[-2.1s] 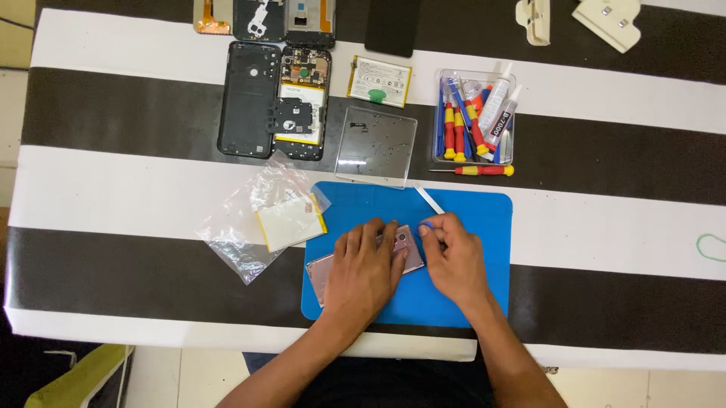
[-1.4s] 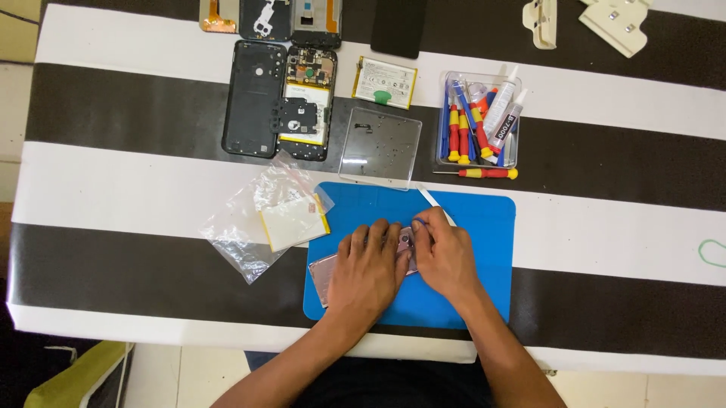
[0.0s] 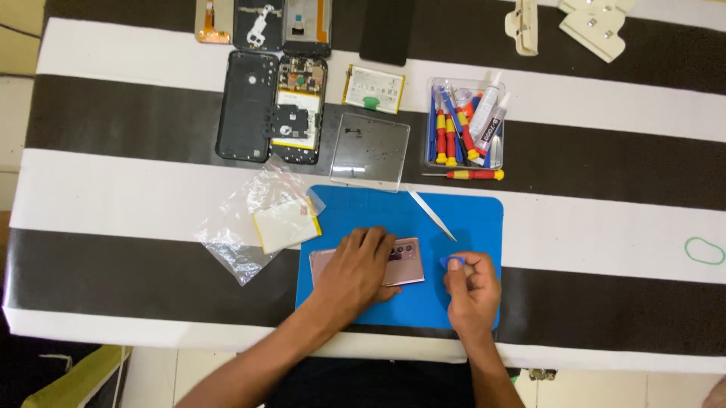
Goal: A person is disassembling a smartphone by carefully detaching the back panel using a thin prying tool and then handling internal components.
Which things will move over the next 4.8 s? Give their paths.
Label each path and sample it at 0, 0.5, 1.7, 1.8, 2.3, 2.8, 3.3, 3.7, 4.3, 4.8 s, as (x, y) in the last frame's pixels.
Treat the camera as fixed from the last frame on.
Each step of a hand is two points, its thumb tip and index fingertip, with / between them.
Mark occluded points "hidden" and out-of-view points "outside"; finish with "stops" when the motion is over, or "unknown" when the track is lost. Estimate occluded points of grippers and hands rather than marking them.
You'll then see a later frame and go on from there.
pink smartphone: (368, 266) (381, 263) (381, 269) (380, 269) (384, 256) (381, 247) (379, 256) (391, 247) stops
blue plastic prying pick: (451, 262) (453, 263) (435, 282) (430, 291) (434, 267) (435, 248) (428, 276) (425, 281) (381, 234) (392, 235)
left hand: (400, 292)/(396, 237) (383, 306)/(399, 236) (352, 265)/(381, 233) (352, 261)/(378, 234) (354, 264)/(374, 220) (358, 261)/(360, 201) (354, 254)/(368, 203) (361, 233)/(379, 194) (366, 233)/(383, 197) (368, 231)/(383, 200)
right hand: (454, 263)/(450, 263) (455, 265)/(450, 263) (430, 286)/(434, 276) (424, 294)/(431, 288) (430, 269)/(438, 266) (438, 247)/(439, 255) (422, 280)/(431, 277) (422, 286)/(429, 290) (372, 235)/(382, 250) (399, 233)/(391, 231)

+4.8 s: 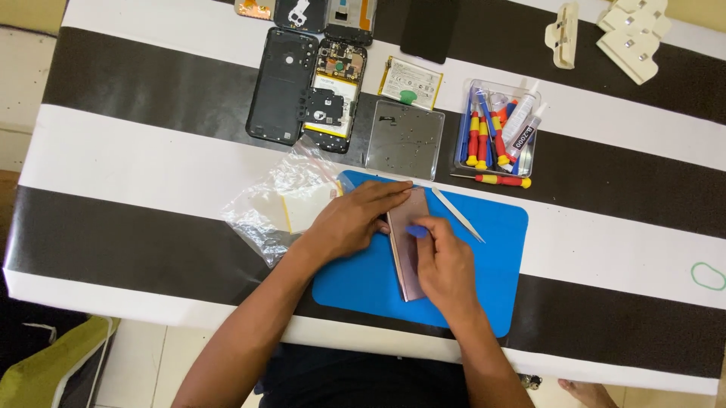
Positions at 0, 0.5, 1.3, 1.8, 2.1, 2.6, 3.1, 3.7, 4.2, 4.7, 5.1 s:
right hand: (424, 230)/(416, 227) (412, 231)/(411, 226) (411, 232)/(413, 235) (415, 233)/(417, 239) (415, 233)/(415, 235) (413, 233)/(414, 237) (409, 242)/(412, 238) stops

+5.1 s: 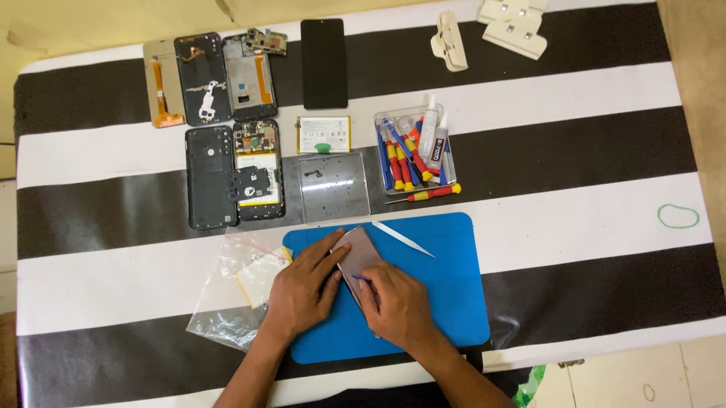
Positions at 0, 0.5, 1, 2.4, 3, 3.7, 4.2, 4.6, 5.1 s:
blue plastic prying pick: (360, 278) (361, 277) (360, 280) (355, 278) (353, 274) (350, 268) (349, 264) hidden hidden
left hand: (341, 272)/(348, 245) (342, 270)/(350, 242) (349, 288)/(355, 243) (352, 262)/(379, 230) (354, 263)/(379, 231) (349, 260)/(377, 233) stops
right hand: (360, 283)/(361, 277) (359, 284)/(362, 276) (359, 285)/(361, 279) (355, 283)/(361, 292) (355, 280)/(357, 290) (349, 263)/(349, 275) (350, 267)/(352, 280) (353, 261)/(351, 277) (351, 265)/(353, 284)

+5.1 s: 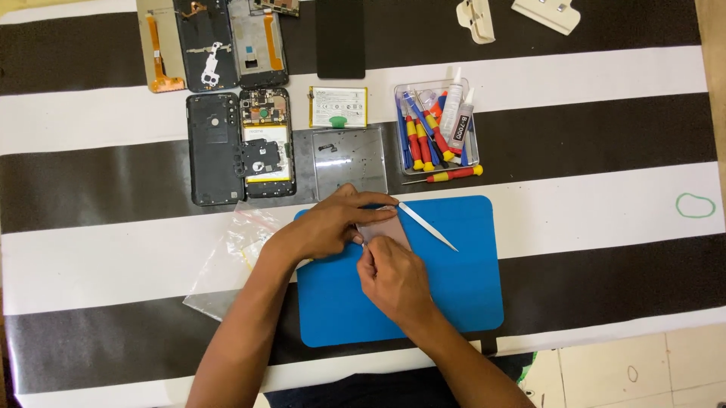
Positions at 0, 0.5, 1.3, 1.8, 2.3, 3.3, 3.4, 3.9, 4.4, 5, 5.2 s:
left hand: (364, 239)/(397, 217) (364, 237)/(398, 217) (360, 236)/(397, 213) (360, 237)/(398, 213) (358, 235)/(398, 212) (359, 236)/(398, 212) (366, 242)/(395, 217) (355, 232)/(397, 211) stops
right hand: (369, 248)/(371, 267) (369, 247)/(365, 259) (390, 285)/(389, 281) (381, 273)/(384, 283) (378, 285)/(378, 294) (376, 279)/(374, 282) (371, 264)/(371, 265) (380, 282)/(378, 286) (388, 311)/(387, 316) (393, 326)/(394, 325) (395, 331)/(395, 329)

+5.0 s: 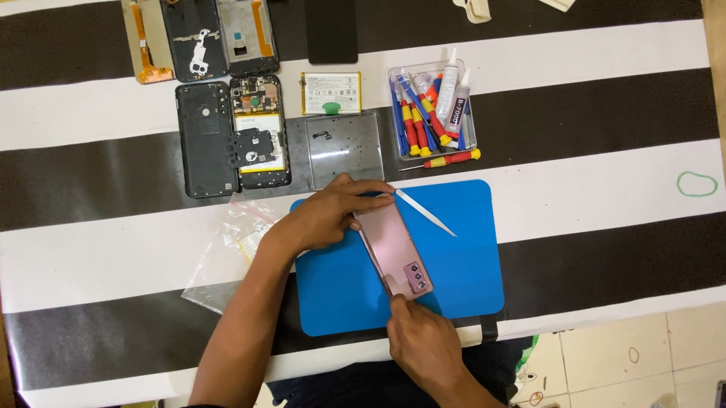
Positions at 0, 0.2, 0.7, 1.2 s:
right hand: (394, 314)/(395, 313) (396, 318)/(396, 317) (401, 323)/(400, 317) (423, 333)/(424, 331)

